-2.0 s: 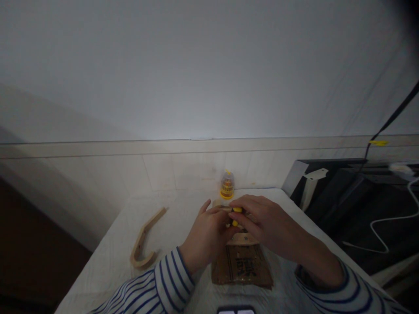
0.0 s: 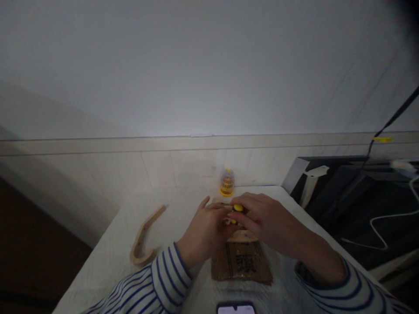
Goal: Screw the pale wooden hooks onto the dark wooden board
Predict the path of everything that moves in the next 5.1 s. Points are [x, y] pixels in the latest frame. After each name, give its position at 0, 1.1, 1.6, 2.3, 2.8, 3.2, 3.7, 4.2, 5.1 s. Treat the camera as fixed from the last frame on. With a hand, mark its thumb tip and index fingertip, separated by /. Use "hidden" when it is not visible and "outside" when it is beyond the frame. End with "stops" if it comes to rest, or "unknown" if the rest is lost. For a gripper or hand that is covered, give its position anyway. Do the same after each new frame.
right hand: [231, 214]/[230, 213] [235, 212]/[225, 203] [236, 213]/[223, 204] [236, 213]/[226, 201] [236, 212]/[223, 204] [235, 212]/[223, 205] [235, 212]/[223, 204] [235, 212]/[223, 203] [235, 211]/[227, 205]

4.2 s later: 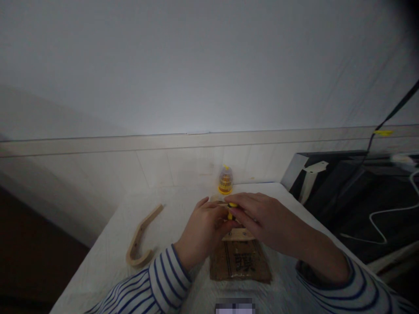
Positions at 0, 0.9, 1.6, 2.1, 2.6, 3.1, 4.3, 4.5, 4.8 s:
right hand: [232, 211]/[220, 203] [232, 210]/[224, 204] [229, 212]/[229, 209] [230, 212]/[228, 208] [231, 211]/[226, 204] [233, 210]/[224, 205] [237, 210]/[221, 204] [236, 211]/[220, 203] [235, 209]/[218, 200]

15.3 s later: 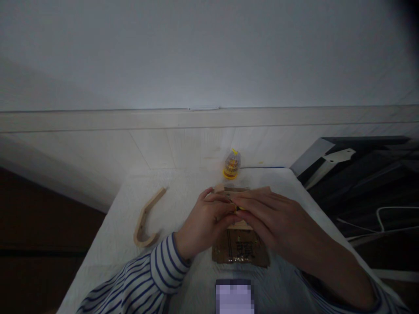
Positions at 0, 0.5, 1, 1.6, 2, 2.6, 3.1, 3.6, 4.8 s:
right hand: [244, 212]/[232, 205] [242, 212]/[232, 208] [242, 215]/[228, 197] [244, 212]/[232, 207] [243, 213]/[234, 209] [243, 215]/[228, 202] [242, 213]/[233, 208] [241, 214]/[236, 209] [243, 212]/[231, 204]

